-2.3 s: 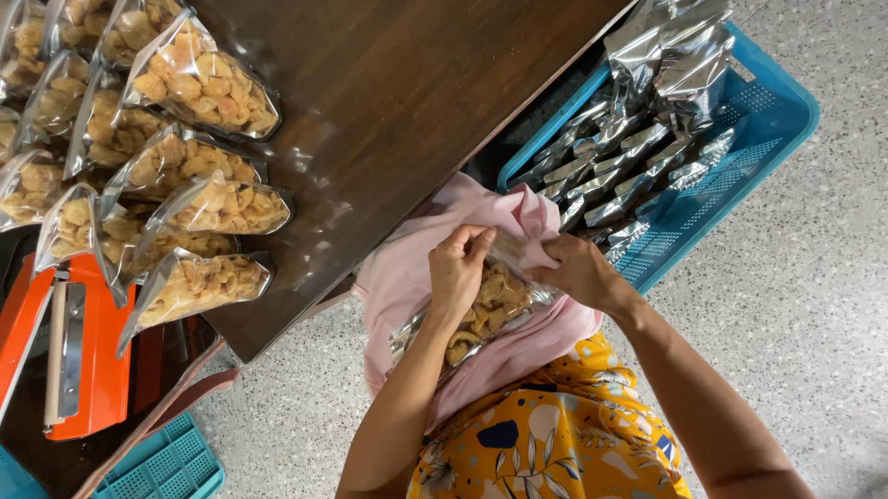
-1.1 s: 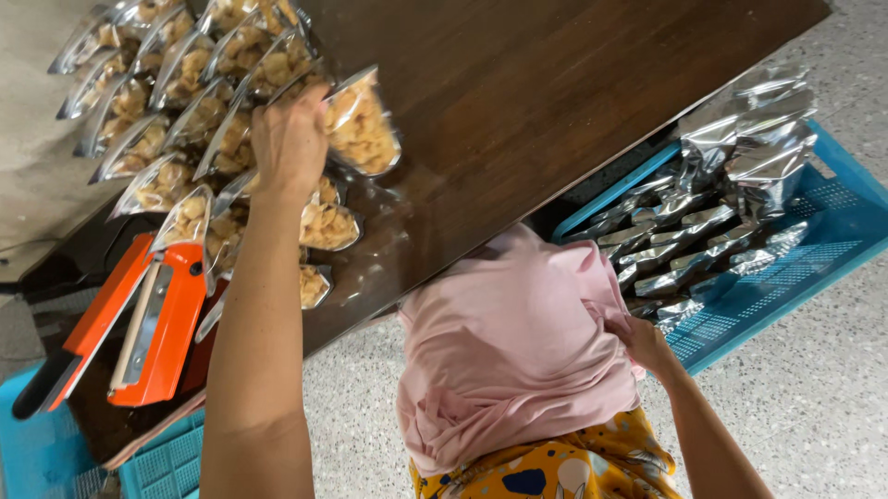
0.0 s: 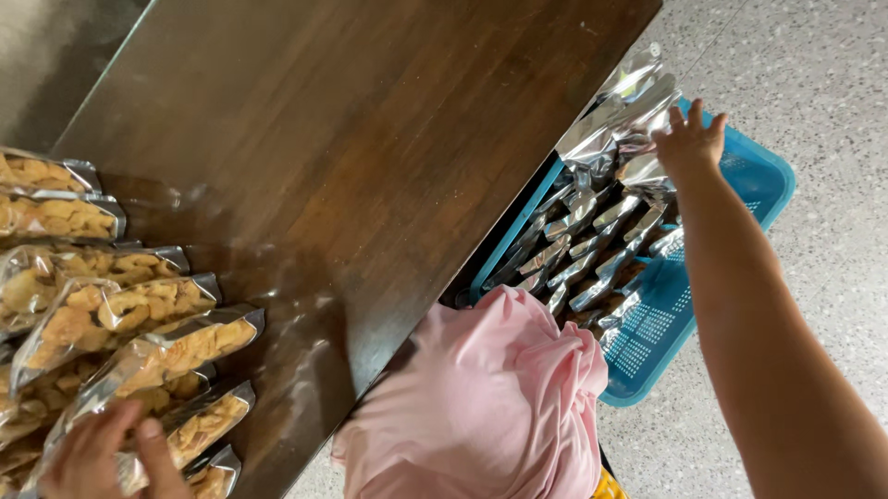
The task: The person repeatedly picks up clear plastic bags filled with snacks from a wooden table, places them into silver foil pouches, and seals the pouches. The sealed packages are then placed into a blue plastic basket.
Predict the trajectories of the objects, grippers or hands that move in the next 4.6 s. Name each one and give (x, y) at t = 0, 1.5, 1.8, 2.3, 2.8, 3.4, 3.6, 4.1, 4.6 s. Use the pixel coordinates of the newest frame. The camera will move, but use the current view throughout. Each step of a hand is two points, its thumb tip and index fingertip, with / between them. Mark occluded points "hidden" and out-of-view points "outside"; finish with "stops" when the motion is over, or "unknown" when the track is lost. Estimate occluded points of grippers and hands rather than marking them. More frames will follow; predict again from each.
clear and silver snack pouch: (647, 169) (482, 387) (479, 394) (477, 366) (473, 334) (480, 351) (476, 344) (470, 357) (450, 397)
pink cloth: (475, 402) (479, 415) (493, 424) (528, 455) (492, 423) (500, 455) (517, 468) (488, 455) (488, 429)
left hand: (152, 411)/(134, 398) (409, 478)/(414, 451) (410, 481)/(418, 460) (418, 467)/(431, 472) (432, 469)/(443, 465) (415, 464)/(427, 441) (409, 452)/(425, 434) (411, 455)/(428, 440) (427, 472)/(439, 452)
right hand: (665, 166)/(651, 124) (557, 295)/(576, 312) (614, 299)/(602, 298) (796, 394)/(724, 369) outside/(545, 492) (652, 330)/(613, 322) (656, 456)/(632, 416) (508, 427)/(501, 386) (464, 487)/(479, 452)

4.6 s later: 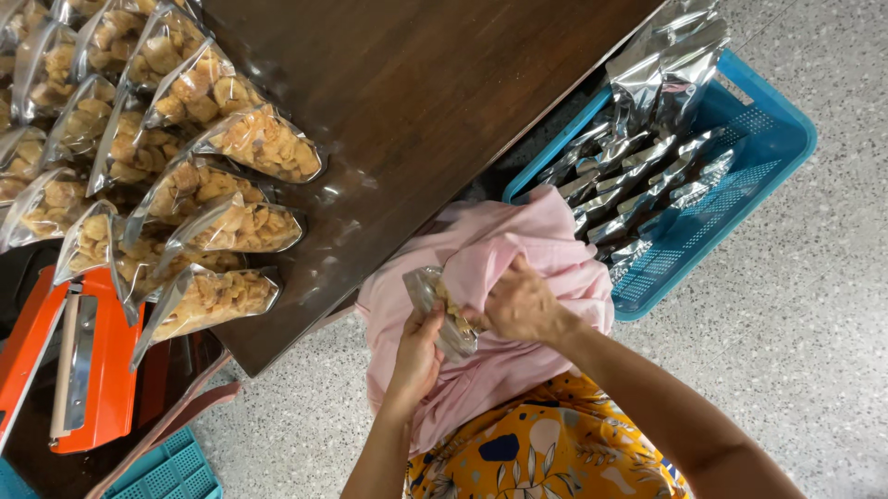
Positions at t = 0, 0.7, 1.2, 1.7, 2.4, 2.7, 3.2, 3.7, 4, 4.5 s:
clear and silver snack pouch: (451, 301) (482, 280) (488, 275) (469, 284) (486, 283) (457, 322) (461, 321) (490, 325) (485, 314) (484, 314)
pink cloth: (488, 308) (498, 312) (484, 321) (507, 301) (499, 310) (484, 300) (496, 301) (483, 315) (479, 308) (476, 308)
left hand: (437, 307)/(449, 298) (445, 303)/(454, 304) (440, 300)/(446, 299) (456, 323)/(458, 318) (446, 333)/(456, 323) (448, 344)/(455, 334) (466, 352)/(468, 346) (519, 272)/(527, 242) (500, 259)/(503, 249) (496, 244)/(494, 243)
right hand: (470, 313)/(487, 296) (551, 312)/(546, 280) (574, 217)/(555, 226) (511, 328)/(528, 322) (631, 233)/(619, 222) (484, 313)/(508, 302) (618, 225)/(583, 213) (555, 309)/(559, 310) (540, 281)/(557, 286) (561, 306)/(573, 315)

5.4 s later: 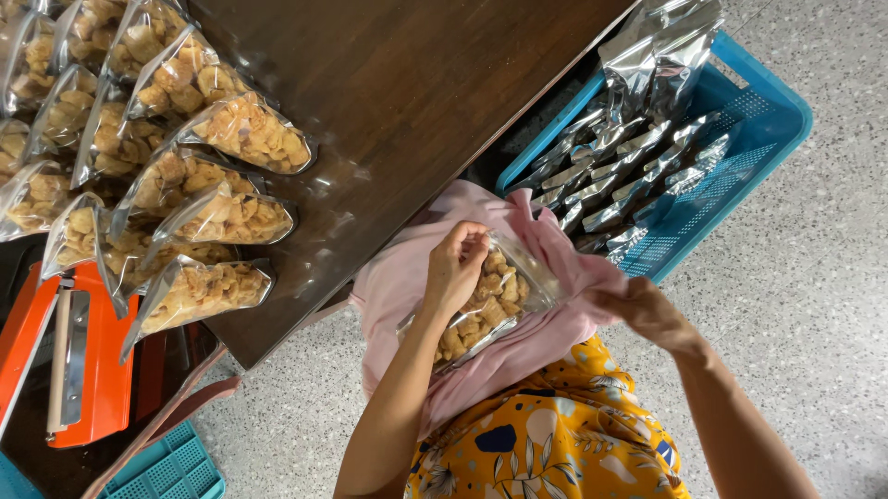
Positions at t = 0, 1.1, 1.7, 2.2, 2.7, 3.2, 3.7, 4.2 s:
clear and silver snack pouch: (483, 302) (464, 313) (484, 311) (482, 309) (469, 319) (380, 213) (297, 167) (284, 169)
clear and silver snack pouch: (683, 50) (683, 50) (683, 50) (683, 50) (683, 50) (683, 50) (683, 50) outside
left hand: (492, 240)/(486, 233) (522, 263)/(495, 215) (489, 251)/(494, 237) (495, 236)/(497, 237) (506, 259)/(508, 247) (317, 213)/(341, 204) (238, 171)/(237, 164) (417, 234)/(420, 220)
right hand: (593, 296)/(582, 290) (527, 264)/(532, 247) (511, 257)/(525, 251) (513, 254)/(511, 244) (548, 289)/(556, 267) (609, 256)/(627, 234) (582, 263)/(583, 258) (682, 111)/(676, 91)

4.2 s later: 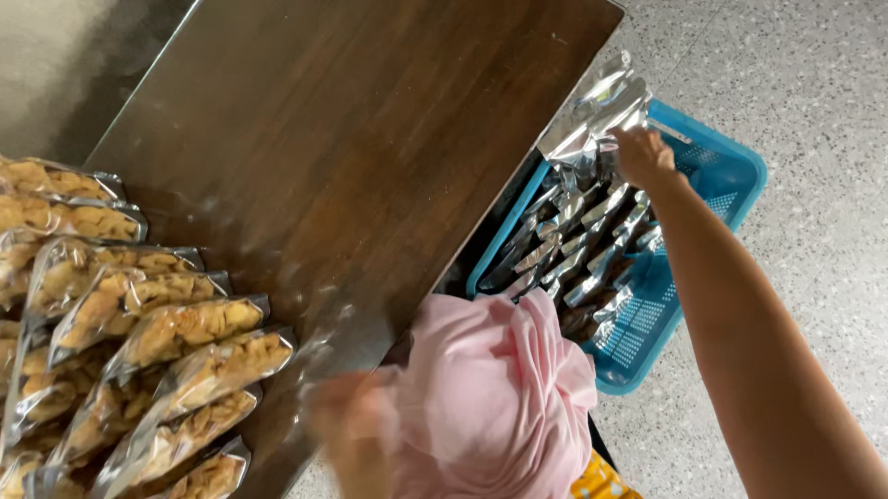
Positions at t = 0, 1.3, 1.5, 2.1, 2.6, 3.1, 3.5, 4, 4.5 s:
clear and silver snack pouch: (623, 128) hidden outside (443, 466) (458, 456) (431, 495) outside outside outside
pink cloth: (493, 398) (493, 398) (493, 398) (493, 398) (490, 413) (493, 439) (451, 445) (475, 438) (469, 441)
left hand: (372, 399)/(371, 386) (500, 480)/(450, 394) outside/(421, 422) (405, 440)/(400, 423) (410, 436)/(409, 419) (431, 421)/(434, 404) (426, 428)/(429, 412) (416, 412)/(422, 390) (425, 413)/(432, 392)
right hand: (619, 156)/(608, 137) (580, 360)/(573, 368) (444, 451)/(458, 451) (550, 250)/(552, 260) (612, 281)/(615, 296) (622, 453)/(601, 386) (468, 342)/(469, 319) (596, 386)/(571, 360) (531, 348)/(523, 330)

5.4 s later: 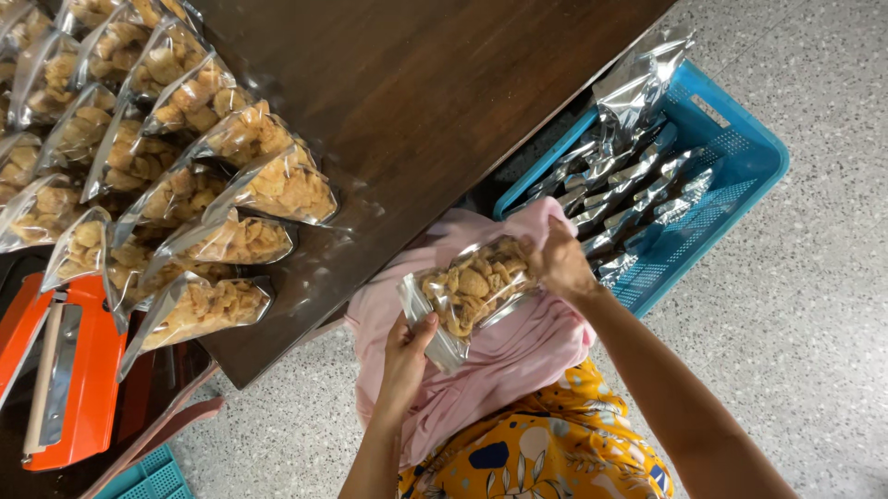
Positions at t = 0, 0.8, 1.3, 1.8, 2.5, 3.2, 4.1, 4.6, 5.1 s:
clear and silver snack pouch: (475, 287) (448, 333) (490, 292) (469, 316) (454, 306) (459, 313) (479, 322) stops
pink cloth: (472, 328) (486, 300) (475, 317) (474, 310) (483, 316) (484, 313) (479, 316) stops
left hand: (432, 317)/(435, 307) (445, 341)/(444, 333) (445, 335)/(449, 327) (443, 340)/(450, 331) (436, 315)/(438, 306) (434, 337)/(431, 333) (501, 258)/(502, 238) (484, 253)/(485, 248) (487, 256)/(488, 250)
right hand: (518, 239)/(527, 227) (472, 343)/(497, 338) (612, 240)/(581, 237) (500, 270)/(492, 256) (511, 330)/(506, 324) (524, 245)/(488, 245) (547, 316)/(548, 310) (521, 279)/(527, 271) (510, 262)/(521, 262)

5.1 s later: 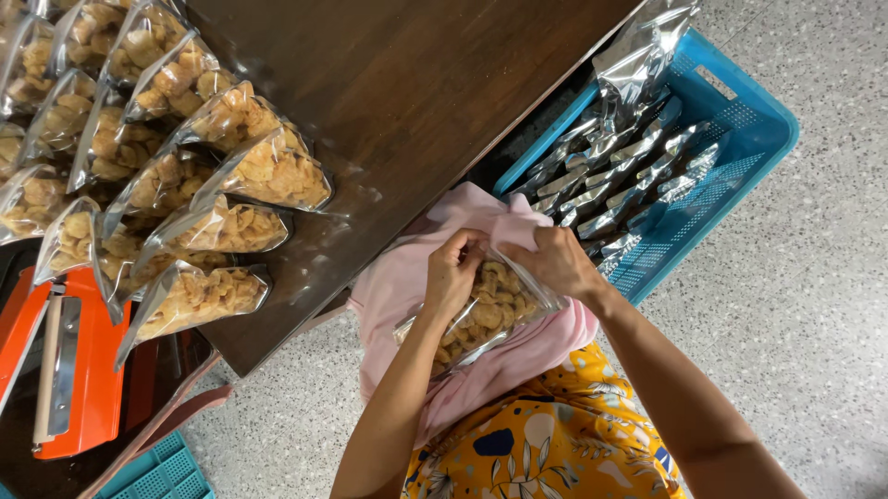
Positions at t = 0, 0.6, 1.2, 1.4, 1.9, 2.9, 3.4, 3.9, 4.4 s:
clear and silver snack pouch: (481, 308) (478, 305) (478, 302) (477, 303) (462, 312) (470, 302) stops
left hand: (484, 243)/(485, 237) (497, 239)/(480, 226) (513, 250)/(484, 224) (515, 251)/(487, 223) (511, 257)/(492, 222) (487, 232)/(485, 237) stops
right hand: (507, 249)/(519, 247) (632, 310)/(617, 300) (578, 289)/(575, 281) (567, 288)/(566, 272) (518, 259)/(526, 238) (519, 273)/(521, 267) (503, 261)/(503, 254) (497, 254)/(494, 247) (542, 301)/(539, 287)

